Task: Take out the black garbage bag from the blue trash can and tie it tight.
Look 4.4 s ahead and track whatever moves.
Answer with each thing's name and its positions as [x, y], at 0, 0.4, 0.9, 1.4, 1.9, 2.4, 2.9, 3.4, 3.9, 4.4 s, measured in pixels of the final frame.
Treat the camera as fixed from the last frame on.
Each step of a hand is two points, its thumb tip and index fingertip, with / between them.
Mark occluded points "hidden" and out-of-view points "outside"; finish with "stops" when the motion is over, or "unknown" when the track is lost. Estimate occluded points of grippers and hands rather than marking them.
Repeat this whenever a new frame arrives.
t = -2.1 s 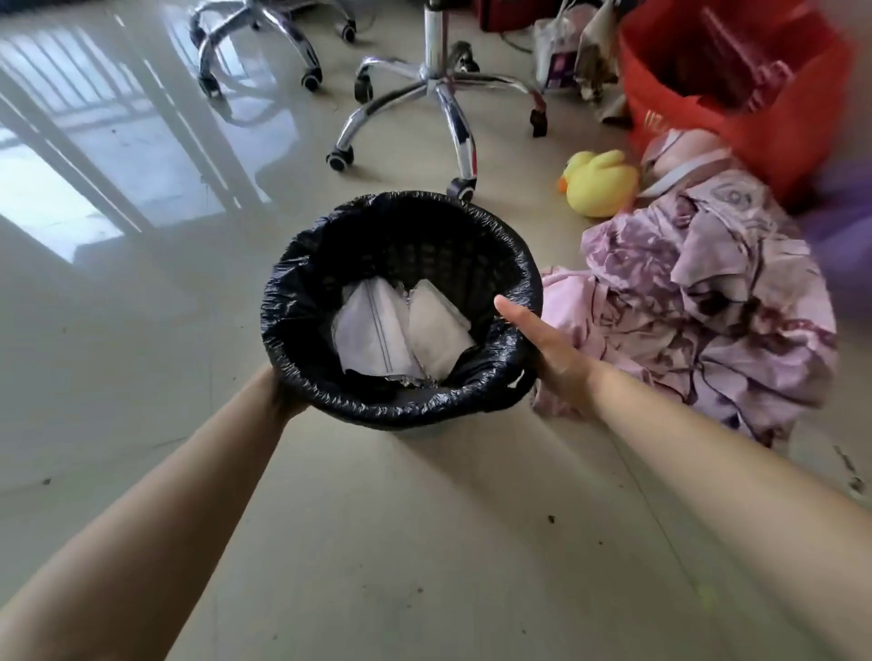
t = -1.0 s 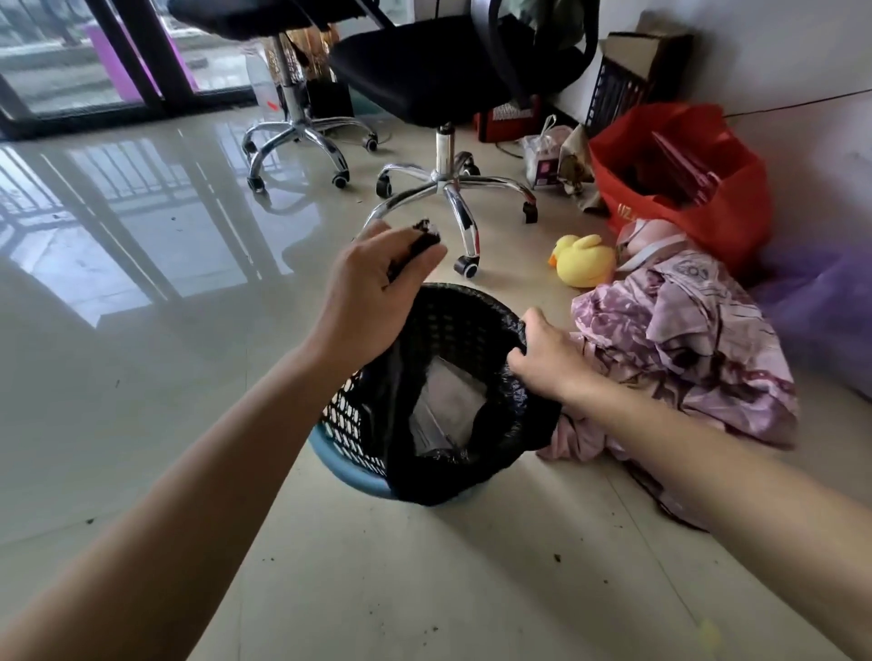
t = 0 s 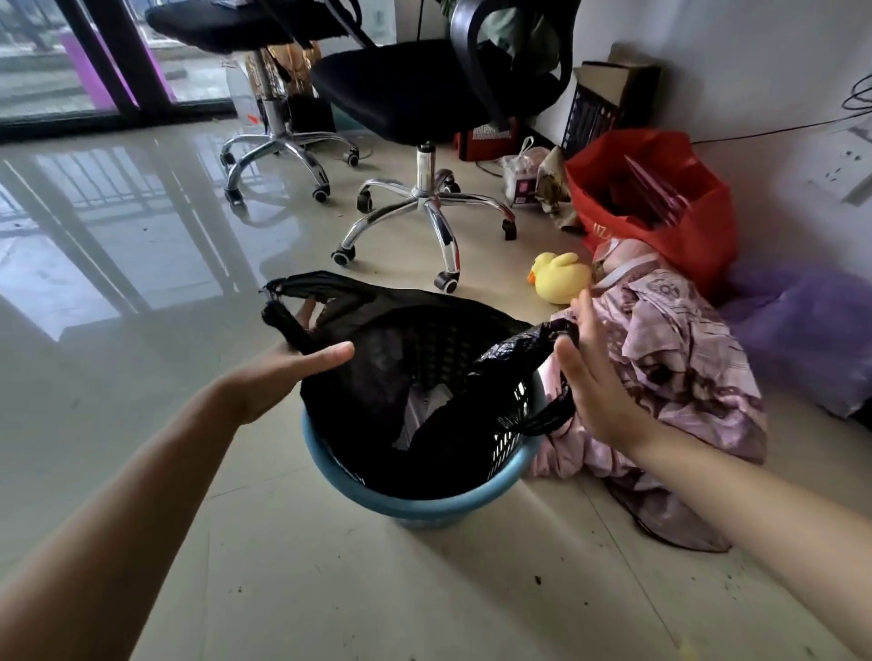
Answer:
black garbage bag: [416, 393] [414, 385] [422, 369] [237, 120] [168, 448] [180, 491] [189, 499] [201, 494] [198, 481] [165, 473]
left hand: [354, 359]/[339, 293] [368, 308]/[389, 323] [348, 220]/[388, 250] outside [9, 342]/[20, 350] [75, 365]/[61, 396] [145, 436]/[136, 426] [122, 374]/[135, 415] [129, 398]/[170, 393] [120, 389]/[122, 374]
right hand: [557, 337]/[581, 291] [467, 476]/[500, 339] [487, 271]/[476, 302] outside [160, 311]/[160, 331] [170, 430]/[185, 425] [191, 400]/[204, 404] [182, 422]/[219, 390] [189, 345]/[176, 339] [206, 435]/[188, 435]

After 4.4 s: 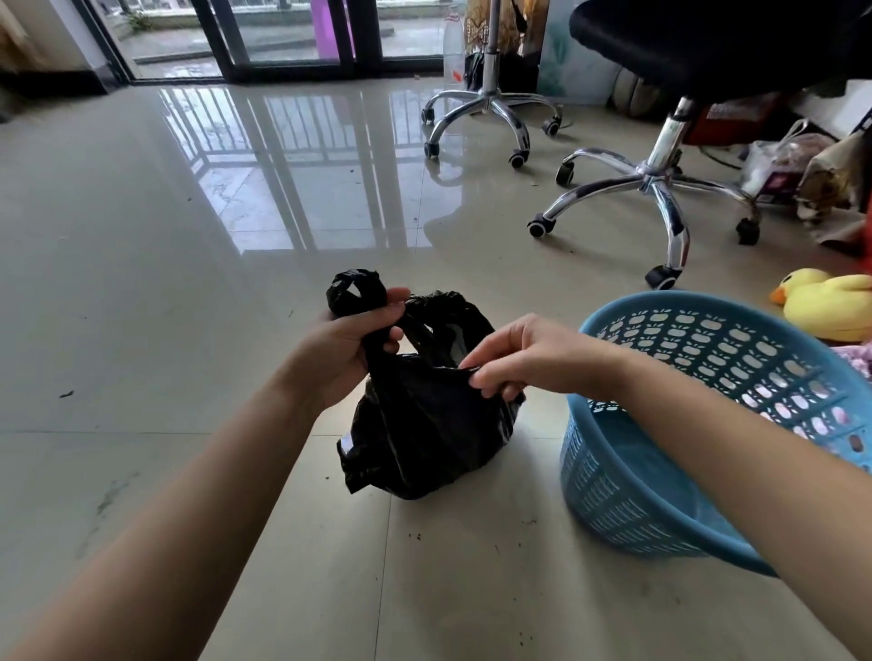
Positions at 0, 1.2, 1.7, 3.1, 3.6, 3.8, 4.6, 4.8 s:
black garbage bag: [429, 409] [437, 444] [413, 441] [429, 448] [439, 466] [439, 470] [445, 469] [444, 451]
left hand: [401, 311]/[407, 297] [368, 351]/[361, 330] [252, 418]/[270, 420] [353, 363]/[371, 380] [422, 433]/[407, 414] [454, 430]/[455, 419] [406, 364]/[448, 389] [364, 354]/[413, 383]
right hand: [475, 383]/[459, 377] [433, 338]/[423, 336] [534, 361]/[505, 378] [460, 375]/[466, 385] [472, 399]/[475, 410] [471, 413]/[469, 418] [472, 338]/[465, 348] [480, 331]/[468, 344]

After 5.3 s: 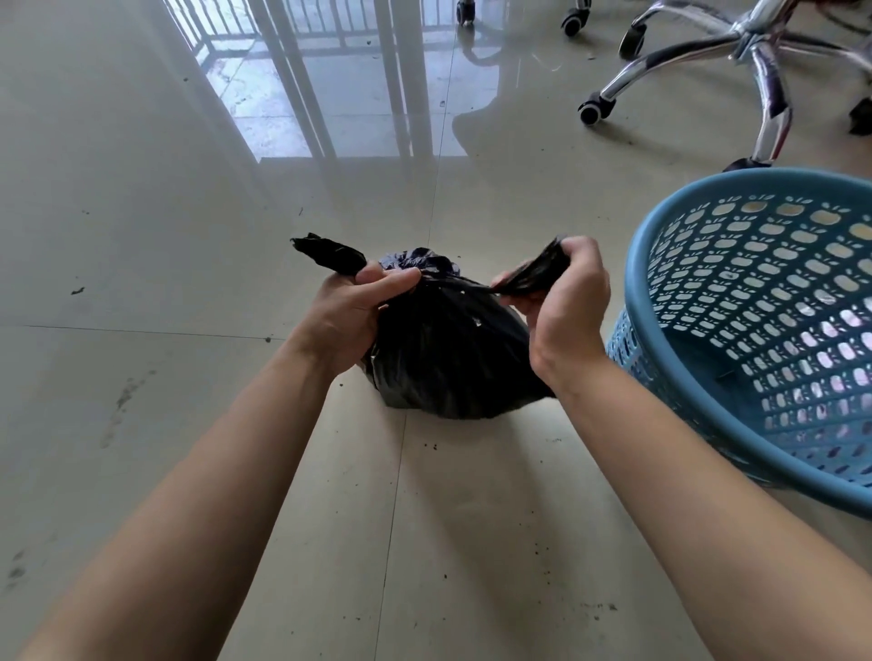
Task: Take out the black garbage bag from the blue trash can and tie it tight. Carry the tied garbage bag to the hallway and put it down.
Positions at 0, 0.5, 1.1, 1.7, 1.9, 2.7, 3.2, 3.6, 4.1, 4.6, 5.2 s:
black garbage bag: [450, 341] [452, 379] [449, 385] [443, 392] [444, 393] [446, 399] [418, 283] hidden hidden hidden hidden
left hand: [420, 280]/[359, 284] [433, 326]/[417, 316] [407, 308]/[411, 291] [426, 319]/[399, 294] [422, 324]/[393, 305] [403, 352]/[394, 336] [342, 258]/[344, 222] unknown
right hand: [553, 246]/[541, 262] [471, 314]/[444, 281] [473, 315]/[463, 305] [468, 357]/[456, 341] [480, 313]/[472, 293] [498, 353]/[542, 325] [499, 239]/[503, 211] unknown

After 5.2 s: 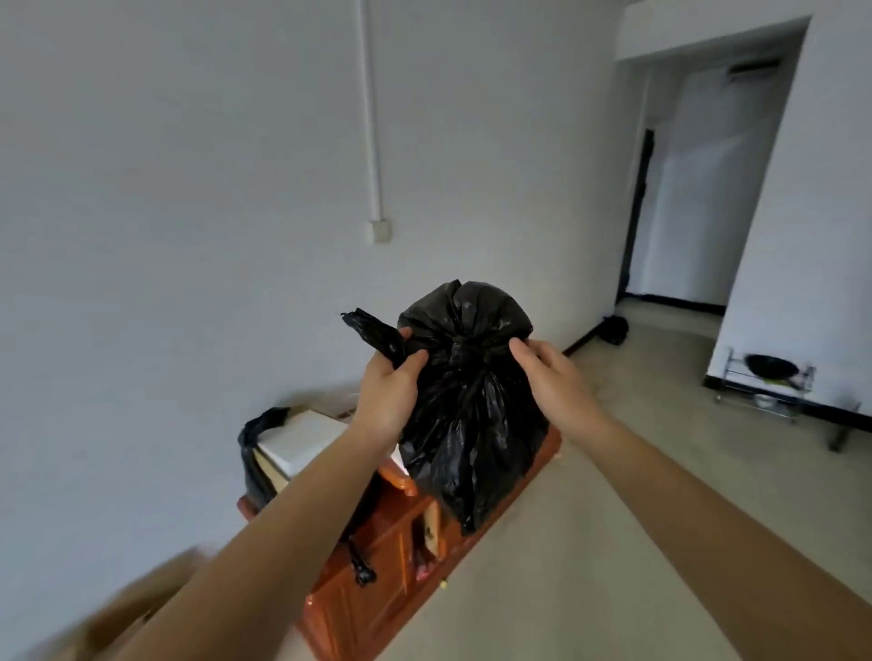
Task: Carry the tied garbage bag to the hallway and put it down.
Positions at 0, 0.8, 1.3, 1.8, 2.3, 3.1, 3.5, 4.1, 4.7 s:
black garbage bag: [469, 398] [647, 296] [683, 281] [675, 257] [668, 241] [669, 223] [659, 221] [646, 241] [623, 310]
left hand: [426, 353]/[433, 337] [626, 269]/[621, 260] [664, 262]/[656, 255] [661, 242]/[656, 237] [658, 227]/[655, 224] [660, 215]/[660, 212] [652, 214]/[653, 210] [638, 239]/[642, 235] [615, 308]/[614, 310]
right hand: [513, 335]/[508, 341] [678, 280]/[674, 267] [717, 265]/[713, 267] [699, 242]/[695, 243] [688, 229]/[685, 230] [684, 213]/[682, 214] [672, 214]/[671, 215] [654, 239]/[652, 240] [631, 309]/[630, 312]

